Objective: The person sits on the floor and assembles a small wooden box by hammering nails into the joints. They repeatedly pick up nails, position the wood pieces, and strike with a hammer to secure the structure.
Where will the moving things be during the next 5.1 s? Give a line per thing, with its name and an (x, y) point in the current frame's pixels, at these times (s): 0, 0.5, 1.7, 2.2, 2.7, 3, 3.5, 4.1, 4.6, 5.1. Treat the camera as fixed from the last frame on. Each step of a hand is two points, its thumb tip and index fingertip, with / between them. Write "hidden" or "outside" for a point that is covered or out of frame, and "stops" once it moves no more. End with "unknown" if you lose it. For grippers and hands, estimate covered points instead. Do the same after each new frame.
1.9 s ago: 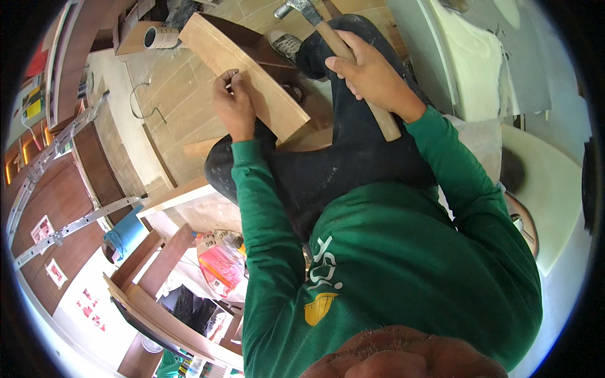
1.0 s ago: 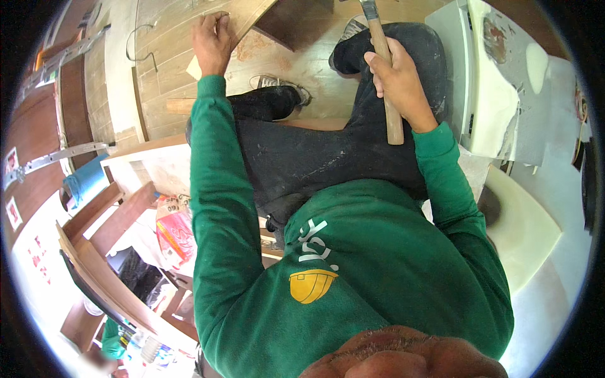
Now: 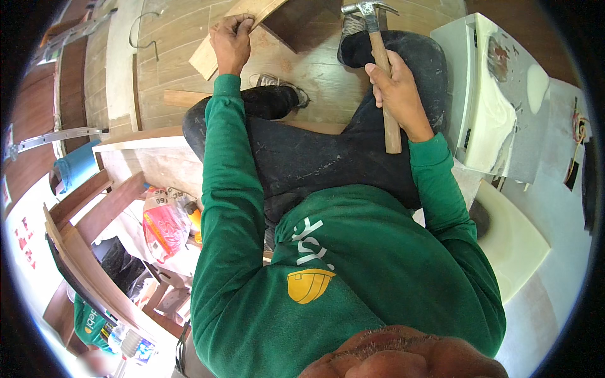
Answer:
claw hammer with wooden handle: (383, 64) (365, 66) (295, 29) (299, 31) (286, 24) (289, 28) (294, 28) (289, 25) (283, 25) (355, 53)
wooden box assembly: (263, 19) (260, 18) (252, 26) (251, 30) (256, 23) (255, 29) (253, 24) (252, 22) (257, 17) (272, 5)
left hand: (249, 22)/(250, 18) (250, 21)/(251, 17) (253, 20)/(249, 17) (255, 21)/(249, 16) (265, 26)/(232, 10) (267, 25)/(231, 9) (269, 24)/(234, 9) (270, 24)/(236, 9) (270, 25)/(234, 12) (272, 28)/(233, 10)
right hand: (367, 65)/(371, 59) (351, 74)/(355, 63) (302, 45)/(300, 19) (304, 45)/(304, 18) (293, 46)/(281, 7) (301, 48)/(287, 18) (302, 49)/(290, 17) (299, 47)/(287, 15) (302, 44)/(285, 14) (359, 76)/(365, 44)

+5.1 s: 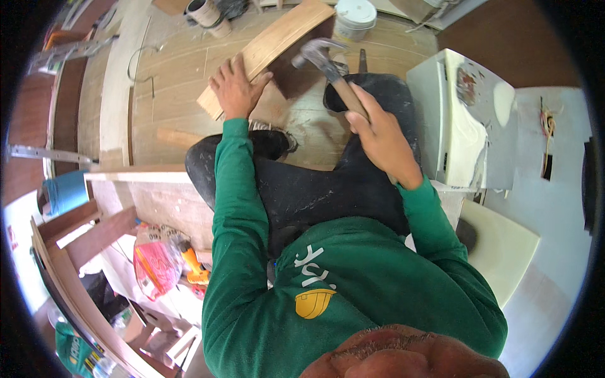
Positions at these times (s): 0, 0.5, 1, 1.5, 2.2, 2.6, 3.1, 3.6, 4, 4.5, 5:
claw hammer with wooden handle: (348, 96) (427, 199) (422, 194) (421, 248) hidden hidden hidden hidden hidden hidden hidden
wooden box assembly: (279, 52) (292, 46) (291, 49) (304, 52) (226, 109) (226, 109) (226, 109) (266, 48) (254, 43) (248, 55) (243, 61)
hand saw with wooden handle: (363, 62) (363, 62) (363, 62) (363, 62) (363, 62) (363, 78) (362, 98) (364, 107) (366, 101) (370, 84) (397, 62)
left hand: (272, 74)/(239, 54) (244, 84)/(224, 58) (228, 90)/(214, 59) (237, 84)/(212, 55) (181, 246)/(173, 242) (210, 246)/(195, 243) (208, 63)/(189, 50) (216, 62)/(205, 65) (212, 64)/(198, 73) (213, 68)/(206, 68) (208, 68)/(204, 71)
right hand: (352, 116)/(355, 88) (420, 203)/(422, 193) (413, 204)/(417, 197) (412, 249)/(413, 257) (430, 222)/(433, 213) (392, 113)/(388, 121) (363, 127)/(368, 129) (352, 150)/(357, 142) (356, 143)/(363, 138) (375, 111)/(383, 106) (408, 142)/(415, 117)

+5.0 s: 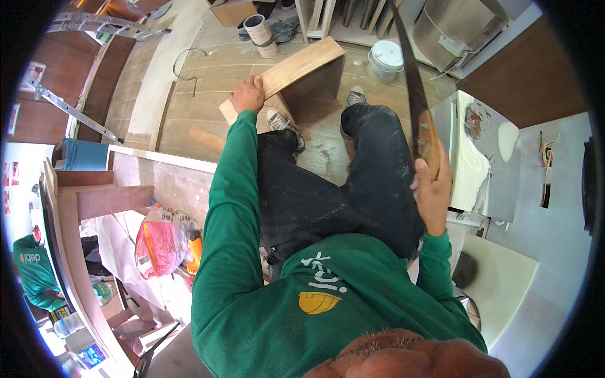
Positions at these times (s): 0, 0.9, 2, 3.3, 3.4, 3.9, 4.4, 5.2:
wooden box assembly: (298, 76) (294, 77) (286, 86) (292, 78) (296, 78) (306, 76) (318, 85) (329, 88)
hand saw with wooden handle: (418, 99) (307, 104) (342, 98) (310, 106) (316, 107) (343, 101) (366, 98) (388, 101)
left hand: (259, 78)/(255, 80) (262, 79)/(258, 86) (272, 84)/(261, 82) (278, 98)/(257, 77) (280, 103)/(259, 79) (299, 104)/(277, 75) (332, 102)/(312, 81) (344, 111)/(365, 109)
right hand: (420, 158)/(427, 141) (333, 140)/(337, 123) (369, 141)/(372, 127) (336, 144)/(341, 127) (341, 144)/(345, 129) (366, 143)/(370, 129) (382, 134)/(386, 123) (397, 135)/(401, 128)

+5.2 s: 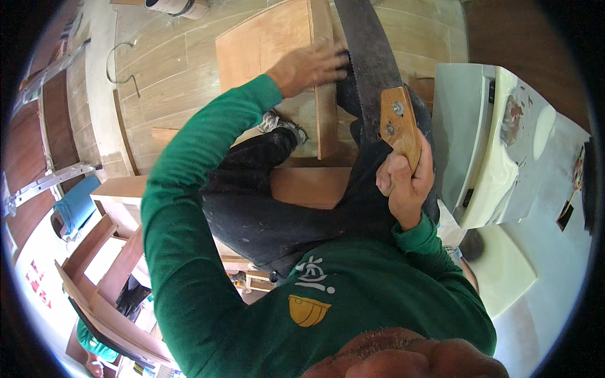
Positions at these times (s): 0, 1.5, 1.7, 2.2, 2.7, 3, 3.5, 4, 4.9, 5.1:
wooden box assembly: (279, 61) (230, 54) (232, 53) (228, 76) (231, 81) (225, 77) (221, 79) (224, 78) (230, 79) (225, 80)
hand saw with wooden handle: (380, 76) (331, 95) (304, 121) (307, 115) (289, 101) (262, 104) (262, 132) (297, 158) (299, 162) (254, 110)
left hand: (314, 77)/(343, 69) (244, 45)/(209, 22) (222, 29)/(213, 22) (218, 39)/(213, 40) (237, 39)/(224, 38) (223, 44)/(205, 30) (215, 46)/(193, 34) (212, 44)/(193, 29) (211, 42)/(191, 29) (204, 41)/(194, 29)
right hand: (399, 156)/(404, 125) (367, 178)/(375, 141) (350, 189)/(358, 149) (354, 174)/(361, 136) (341, 161)/(346, 127) (313, 162)/(319, 123) (308, 186)/(313, 150) (349, 225)/(354, 195) (343, 216)/(347, 191) (302, 158)/(304, 127)

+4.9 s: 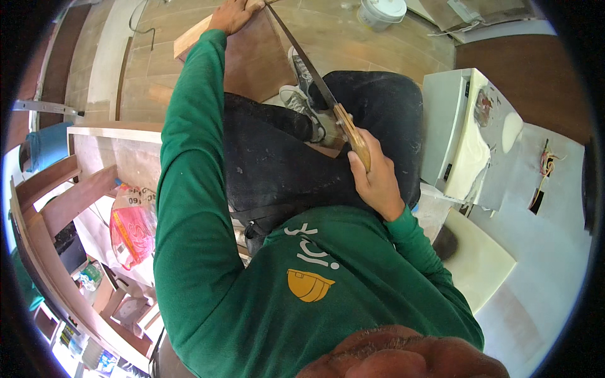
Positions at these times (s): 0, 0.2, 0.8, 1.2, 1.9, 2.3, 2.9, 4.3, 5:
wooden box assembly: (253, 47) (250, 45) (253, 42) (251, 38) (242, 35) stops
hand saw with wooden handle: (321, 87) (296, 44) (297, 50) (283, 26) (282, 22) (296, 40) (308, 56) (283, 41) (270, 24)
left hand: (253, 10)/outside (251, 5)/outside (245, 1)/(240, 0) (242, 1)/(239, 0) outside (228, 3)/(226, 2) stops
right hand: (348, 146)/(355, 121) (320, 92)/(327, 72) (332, 109)/(331, 88) (307, 63)/(310, 51) (303, 62)/(306, 47) (325, 105)/(326, 86) (346, 132)/(346, 107) (321, 92)/(319, 76) (302, 66)/(301, 54)

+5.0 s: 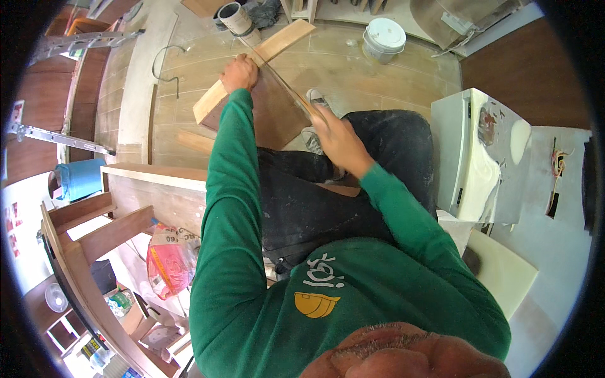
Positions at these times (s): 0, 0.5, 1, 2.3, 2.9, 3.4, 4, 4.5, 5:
wooden box assembly: (265, 90) (261, 92) (258, 89) (273, 90) (269, 93) (258, 92) (250, 98) (247, 99) (251, 95)
hand saw with wooden handle: (284, 83) (312, 117) (312, 119) (293, 82) (292, 99) (302, 123) (310, 121) (286, 108) (267, 86)
left hand: (248, 59)/(245, 56) (246, 63)/(243, 61) (241, 60)/(240, 60) (269, 64)/(264, 61) (258, 62)/(255, 57) (242, 63)/(240, 60) (231, 67)/(230, 65) (229, 69)/(227, 67) (237, 67)/(235, 64)
right hand: (316, 120)/(314, 108) (358, 174)/(354, 153) (356, 174)/(354, 155) (314, 119)/(317, 106) (320, 144)/(322, 128) (343, 179)/(341, 156) (356, 167)/(354, 145) (325, 146)/(323, 131) (295, 116)/(296, 104)

